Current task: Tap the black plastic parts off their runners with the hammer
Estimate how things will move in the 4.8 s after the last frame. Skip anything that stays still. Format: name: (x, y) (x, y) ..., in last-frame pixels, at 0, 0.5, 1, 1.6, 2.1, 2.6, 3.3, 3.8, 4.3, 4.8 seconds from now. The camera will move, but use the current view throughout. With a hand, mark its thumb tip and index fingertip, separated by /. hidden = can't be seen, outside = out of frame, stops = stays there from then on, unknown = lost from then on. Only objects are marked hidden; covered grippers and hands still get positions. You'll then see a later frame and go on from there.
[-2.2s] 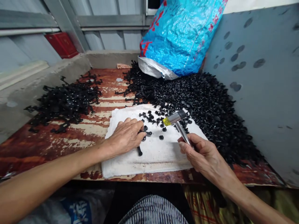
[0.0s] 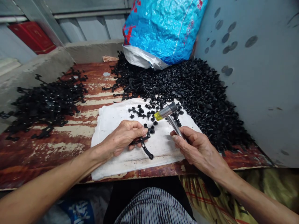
yellow-tipped hammer: (178, 133) (178, 132) (173, 131) (173, 134) (175, 125) (186, 126) (185, 126) (182, 122) (174, 121) (189, 116)
black plastic linked part: (143, 141) (142, 142) (142, 143) (146, 134) (156, 144) (150, 131) stops
left hand: (149, 131)/(145, 135) (149, 131)/(146, 135) (149, 132)/(146, 137) (148, 123)/(145, 127) (155, 137)/(155, 140) (153, 127)/(149, 133) (153, 126)/(149, 132) (152, 127)/(147, 133) stops
right hand: (174, 135)/(175, 143) (179, 138)/(170, 128) (183, 148)/(167, 125) (164, 135)/(168, 142) (164, 126)/(168, 131) (177, 125)/(178, 133) (176, 126)/(178, 134) (187, 128)/(174, 109) (183, 130)/(169, 111) (188, 127)/(178, 102)

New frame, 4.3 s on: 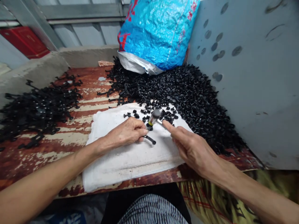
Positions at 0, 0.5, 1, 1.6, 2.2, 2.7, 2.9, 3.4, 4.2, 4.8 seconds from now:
yellow-tipped hammer: (168, 128) (182, 124) (173, 127) (177, 128) (177, 128) (177, 129) (177, 129) (176, 129) (176, 119) (172, 123)
black plastic linked part: (145, 136) (146, 137) (146, 139) (132, 139) (136, 139) stops
left hand: (147, 133)/(142, 140) (148, 134)/(142, 141) (148, 135)/(143, 143) (141, 129)/(137, 128) (142, 127)/(141, 130) (143, 127)/(141, 129) (143, 126)/(141, 128) stops
right hand: (177, 137)/(163, 118) (182, 134)/(171, 110) (178, 137)/(163, 119) (179, 131)/(171, 118) (179, 132)/(171, 119) (179, 132)/(170, 119) (178, 132)/(170, 119) (179, 132)/(170, 118) (179, 128)/(166, 106) (175, 134)/(160, 115)

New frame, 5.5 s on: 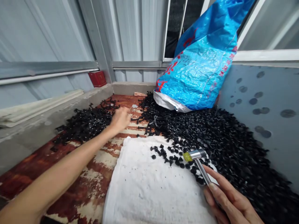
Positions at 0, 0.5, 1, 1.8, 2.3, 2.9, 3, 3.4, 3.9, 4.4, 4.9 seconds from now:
yellow-tipped hammer: (210, 183) (210, 182) (205, 177) (191, 181) (191, 180) (187, 177) (184, 174) (182, 176) (182, 176) (178, 163) (172, 158)
black plastic linked part: hidden hidden (176, 183) (148, 164) stops
left hand: (127, 116)/(129, 113) (141, 127)/(146, 126) (177, 194)/(173, 190) (156, 161)/(148, 165) (156, 160)/(147, 163) (154, 159)/(149, 163) (152, 158)/(149, 163) (153, 158)/(149, 163) (151, 157)/(149, 164) (149, 156)/(148, 162) (150, 157)/(147, 162)

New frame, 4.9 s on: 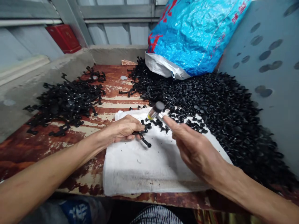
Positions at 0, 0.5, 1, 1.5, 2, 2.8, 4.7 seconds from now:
yellow-tipped hammer: (169, 124) (171, 129) (172, 137) (176, 132) (182, 136) (186, 145) (178, 142)
black plastic linked part: (141, 134) (142, 137) (156, 156) (157, 141) (146, 132) (147, 138) (150, 138)
left hand: (144, 128)/(141, 133) (147, 131)/(142, 137) (160, 149)/(156, 158) (165, 138)/(155, 137) (145, 131)/(143, 132) (147, 137)/(144, 138) (152, 137)/(149, 138)
right hand: (180, 138)/(163, 116) (174, 134)/(162, 119) (160, 139)/(168, 142) (167, 130)/(172, 137) (184, 144)/(177, 143) (184, 148)/(177, 146) (198, 164)/(174, 134)

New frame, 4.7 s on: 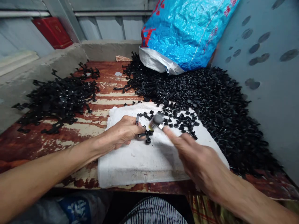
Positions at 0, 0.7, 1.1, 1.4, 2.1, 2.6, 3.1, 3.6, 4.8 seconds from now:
yellow-tipped hammer: (170, 134) (177, 133) (169, 135) (188, 129) (192, 131) (190, 130) (181, 120) (192, 118) (188, 145)
black plastic linked part: (143, 133) (143, 134) (142, 133) (151, 135) (156, 131) (154, 130) (154, 128) (154, 130) (168, 141)
left hand: (146, 131)/(142, 132) (146, 132)/(142, 132) (147, 131)/(141, 130) (154, 126)/(151, 130) (158, 123)/(155, 129) (157, 123)/(154, 127) (158, 123)/(152, 125) (157, 124)/(151, 128) (171, 139)/(165, 145)
right hand: (188, 154)/(165, 127) (188, 152)/(173, 125) (185, 152)/(164, 131) (192, 133)/(182, 115) (195, 135)/(186, 120) (192, 134)/(181, 119) (190, 130)/(177, 110) (193, 127)/(180, 105) (177, 143)/(179, 151)

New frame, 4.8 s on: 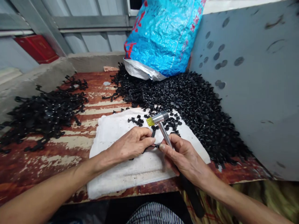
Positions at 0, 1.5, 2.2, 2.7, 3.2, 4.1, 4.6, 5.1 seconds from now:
yellow-tipped hammer: (169, 143) (180, 129) (167, 127) (181, 130) (182, 130) stops
black plastic linked part: (152, 142) (150, 133) (147, 134) hidden hidden hidden hidden hidden
left hand: (156, 140)/(150, 146) (151, 129)/(144, 137) (151, 131)/(143, 139) (63, 80)/(61, 80) (117, 99)/(118, 96) (120, 168)/(133, 154) (138, 99)/(138, 96) (147, 97)/(142, 96)
right hand: (159, 143)/(163, 150) (181, 134)/(171, 116) (180, 135)/(164, 120) (178, 127)/(178, 120) unknown

